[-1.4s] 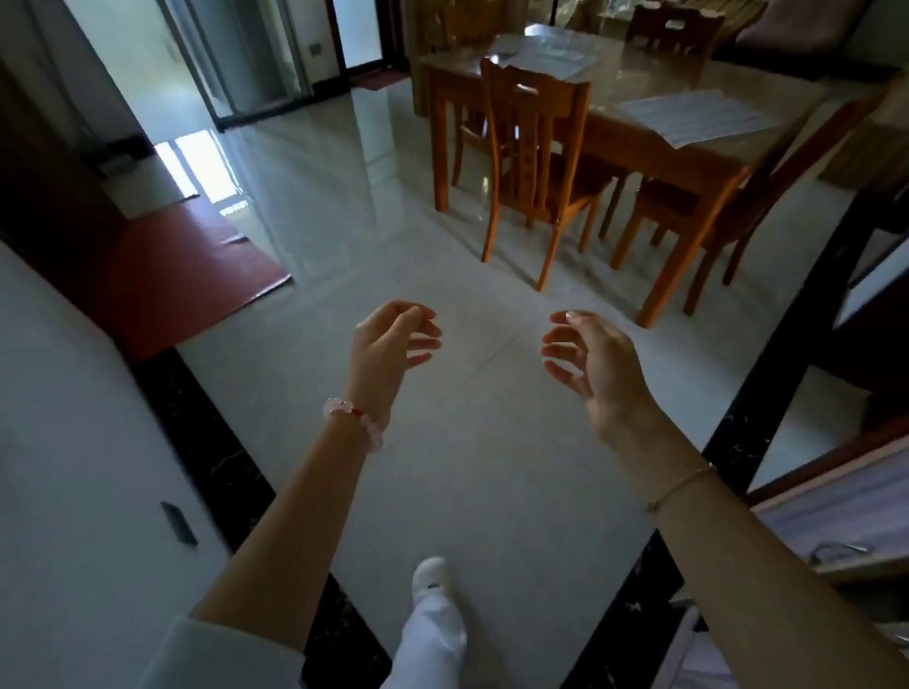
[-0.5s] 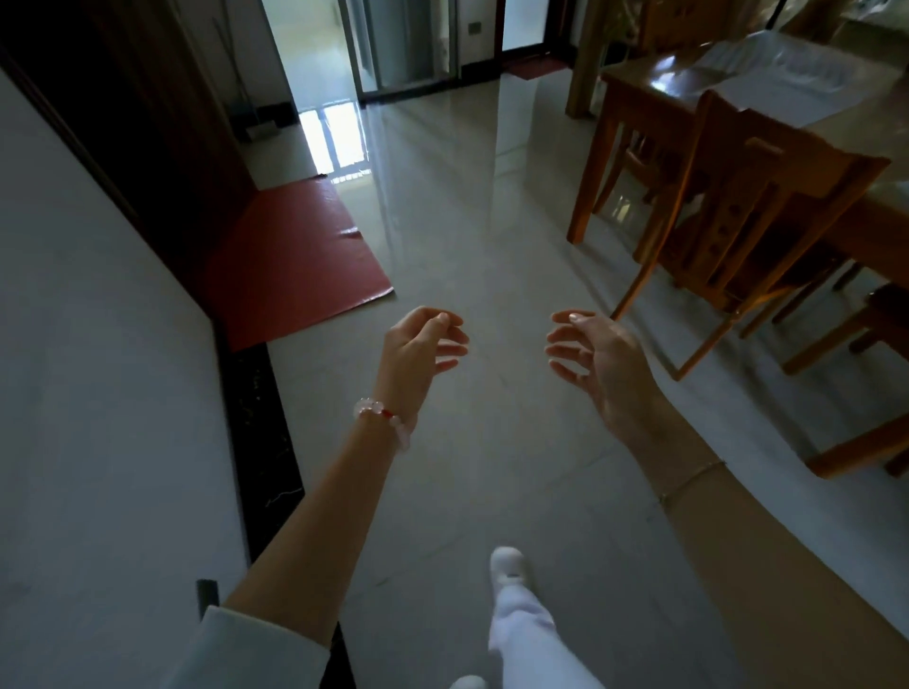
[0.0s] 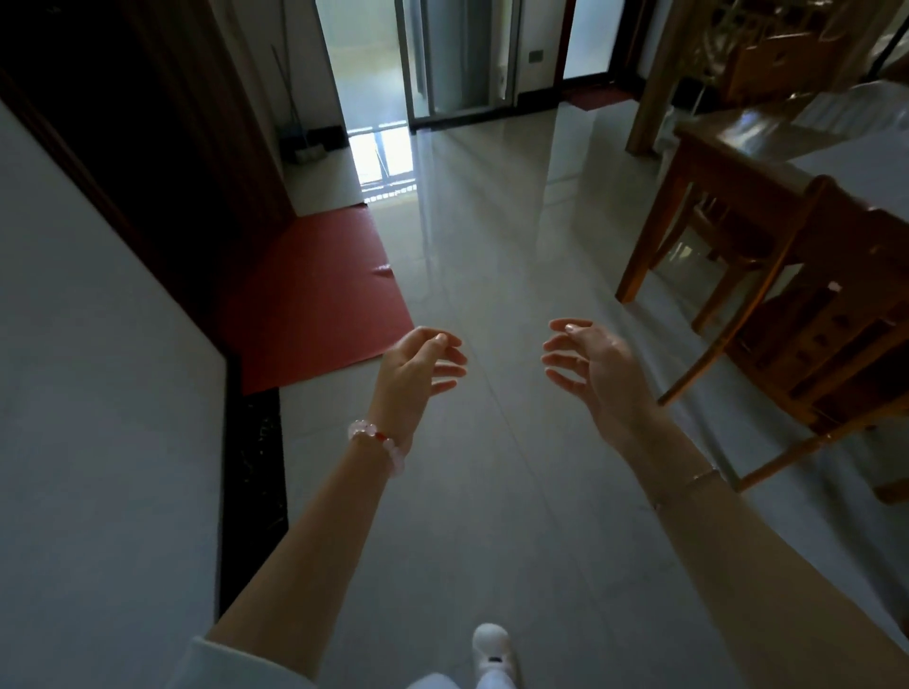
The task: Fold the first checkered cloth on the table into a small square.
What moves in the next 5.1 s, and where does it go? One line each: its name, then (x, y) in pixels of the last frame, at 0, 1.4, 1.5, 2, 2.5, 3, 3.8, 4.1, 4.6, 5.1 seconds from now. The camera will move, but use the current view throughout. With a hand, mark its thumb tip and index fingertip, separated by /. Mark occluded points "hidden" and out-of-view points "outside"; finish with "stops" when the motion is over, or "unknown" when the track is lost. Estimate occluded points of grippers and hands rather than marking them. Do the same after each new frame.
left hand: (441, 339)/(461, 346) (500, 62)/(506, 63) (513, 52)/(519, 53) (574, 31)/(577, 32) (628, 15)/(629, 16) (689, 21)/(689, 23) (800, 31)/(799, 30) (828, 39)/(826, 40) (843, 60)/(838, 60) (836, 83)/(830, 83)
right hand: (568, 329)/(549, 327) (550, 75)/(541, 69) (560, 67)/(552, 62) (610, 55)/(600, 50) (649, 41)/(643, 37) (702, 48)/(698, 40) (792, 51)/(793, 46) (810, 61)/(814, 54) (820, 74)/(824, 71) (820, 96)/(824, 97)

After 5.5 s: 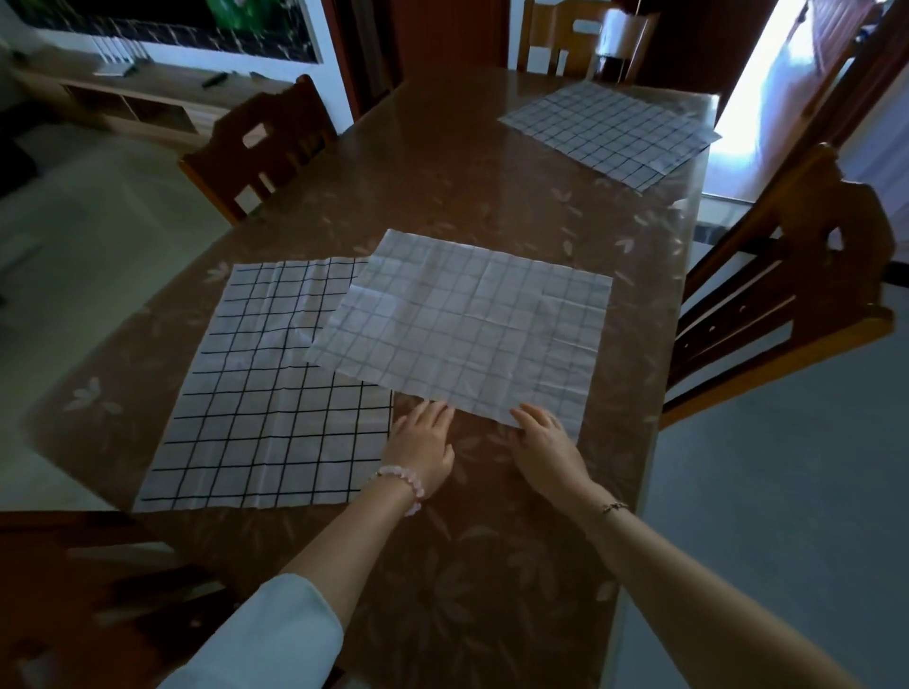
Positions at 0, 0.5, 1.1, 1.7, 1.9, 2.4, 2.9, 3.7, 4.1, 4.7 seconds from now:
white checkered cloth: (469, 325) (467, 330) (466, 392) (458, 416) (470, 415) (484, 421) (494, 423) (506, 430) stops
left hand: (452, 436)/(451, 396) (445, 424)/(444, 387) (444, 524)/(443, 475) (428, 559)/(439, 506) (419, 525)/(430, 486) (411, 516)/(424, 474) (415, 488)/(421, 448) (414, 533)/(433, 497) (435, 609)/(456, 547) (419, 616)/(442, 576)
right hand: (516, 429)/(513, 400) (517, 438)/(519, 402) (530, 550)/(530, 500) (545, 527)/(543, 485) (544, 548)/(539, 503) (534, 581)/(536, 561) (518, 602)/(518, 570) (518, 597)/(506, 545) (506, 614)/(497, 566) (516, 611)/(508, 580)

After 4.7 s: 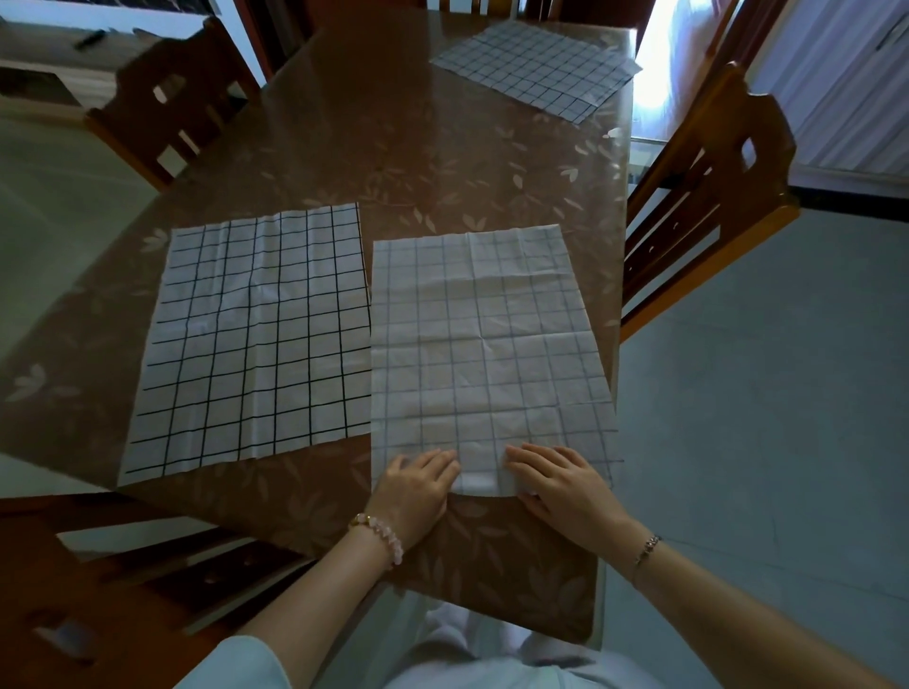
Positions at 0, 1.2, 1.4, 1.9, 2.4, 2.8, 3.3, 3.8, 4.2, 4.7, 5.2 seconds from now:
white checkered cloth: (486, 355) (480, 364) (480, 346) (471, 309) (471, 302) (472, 307) (471, 294) stops
left hand: (434, 521)/(449, 484) (390, 485)/(408, 463) (388, 404)/(390, 401) (390, 278)/(384, 276) (391, 244)/(392, 251) (393, 246)/(393, 250) (438, 298)/(438, 277) (457, 348)/(452, 332) (407, 341)/(398, 314) (441, 386)/(435, 355) (396, 391)/(419, 353)
right hand: (522, 494)/(509, 474) (568, 452)/(560, 452) (571, 376)/(568, 375) (556, 268)/(546, 271) (530, 236)/(527, 244) (535, 235)/(527, 243) (509, 285)/(507, 266) (480, 337)/(488, 320) (546, 339)/(552, 314) (522, 363)/(524, 347) (544, 360)/(532, 343)

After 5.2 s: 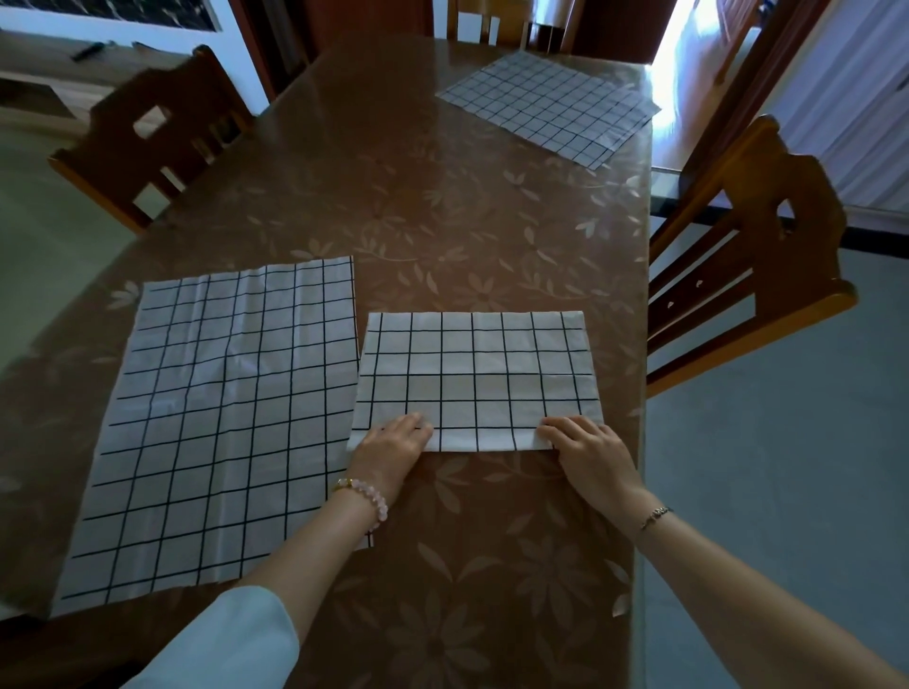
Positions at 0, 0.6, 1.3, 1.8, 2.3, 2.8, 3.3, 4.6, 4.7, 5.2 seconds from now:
white checkered cloth: (476, 379) (480, 420) (481, 508) (481, 522) (480, 513) (475, 481) (473, 472) (482, 476) stops
left hand: (388, 490)/(416, 445) (382, 543)/(402, 495) (373, 663)/(398, 604) (378, 637)/(398, 597) (368, 532)/(372, 531) (379, 441)/(384, 445) (386, 426)/(389, 429) (478, 499)/(474, 464) (478, 498)/(474, 464) (391, 492)/(394, 446)
right hand: (559, 457)/(545, 436) (558, 499)/(552, 486) (576, 610)/(566, 583) (562, 596)/(553, 586) (558, 506)/(558, 514) (546, 430)/(543, 429) (543, 422)/(545, 419) (491, 487)/(502, 452) (491, 487)/(501, 452) (565, 498)/(576, 452)

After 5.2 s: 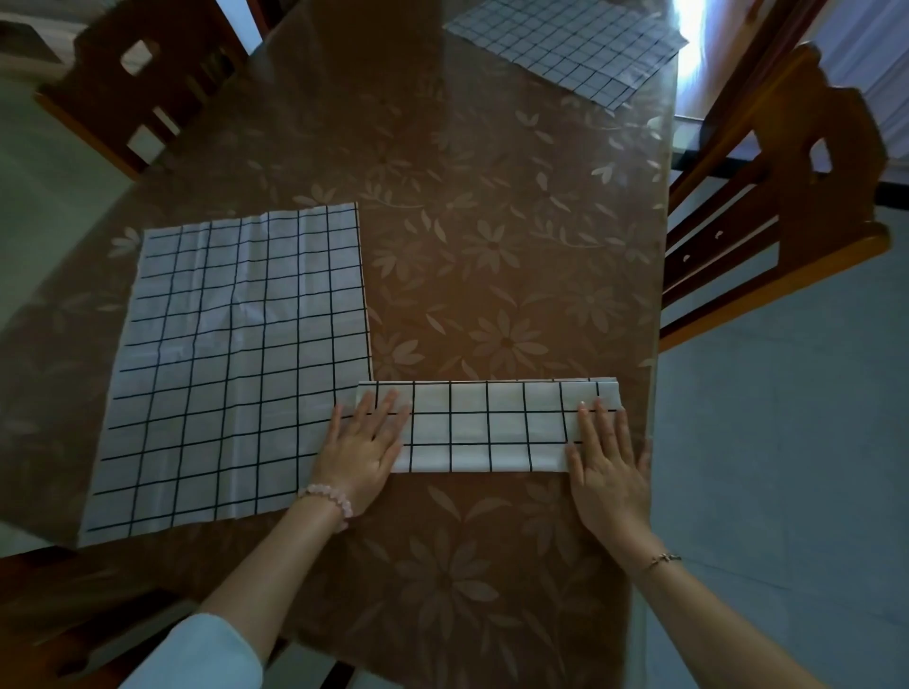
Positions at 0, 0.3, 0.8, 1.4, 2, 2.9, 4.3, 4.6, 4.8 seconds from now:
left hand: (401, 437)/(402, 393) (451, 467)/(449, 436) (450, 444)/(438, 423) (442, 459)/(437, 433) (529, 582)/(525, 556) (550, 561)/(546, 550) (462, 519)/(487, 499) (465, 500)/(483, 480) (462, 497)/(479, 477)
right hand: (574, 444)/(586, 401) (543, 402)/(538, 366) (547, 391)/(538, 375) (560, 460)/(549, 447) (571, 501)/(570, 497) (602, 497)/(583, 489) (552, 497)/(535, 453) (568, 484)/(536, 454) (578, 480)/(539, 453)

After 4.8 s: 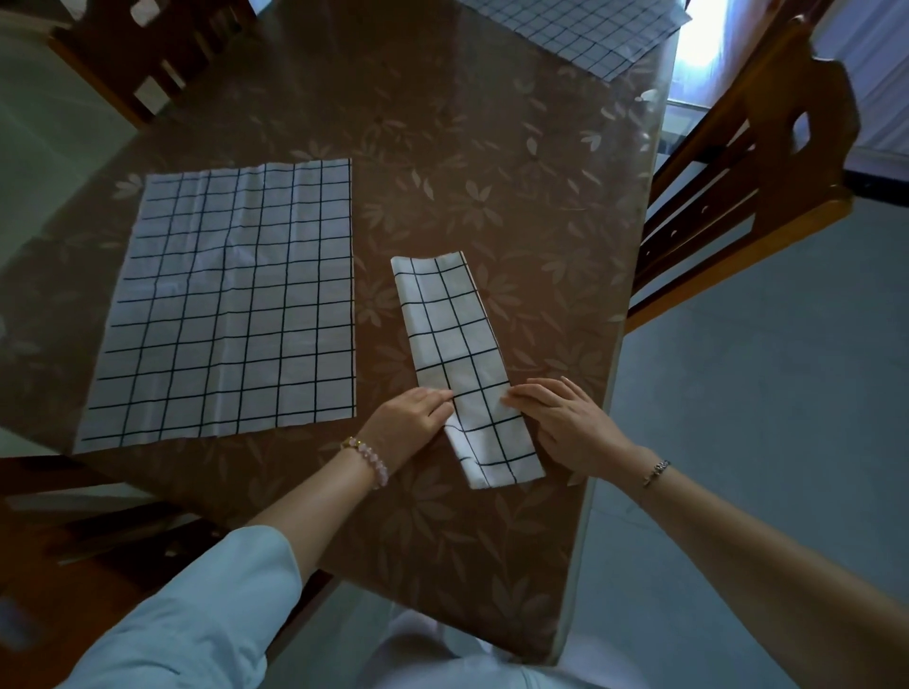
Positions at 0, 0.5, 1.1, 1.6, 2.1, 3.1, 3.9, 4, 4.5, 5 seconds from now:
white checkered cloth: (459, 368) (443, 403) (423, 357) (437, 342) (458, 348) (479, 388) (471, 352) stops
left hand: (430, 430)/(447, 412) (416, 461)/(425, 445) (382, 370)/(388, 369) (382, 347)/(394, 320) (387, 403)/(420, 361) (420, 433)/(462, 405) (421, 317)/(423, 299) (436, 323)/(440, 303) (440, 346)/(447, 322) (418, 423)/(437, 400)
right hand: (538, 417)/(504, 392) (508, 456)/(483, 436) (463, 368)/(460, 368) (467, 345)/(467, 354) (503, 419)/(494, 406) (549, 430)/(532, 425) (504, 334)/(505, 333) (503, 334)/(507, 333) (501, 350)/(481, 321) (520, 339)/(477, 323)

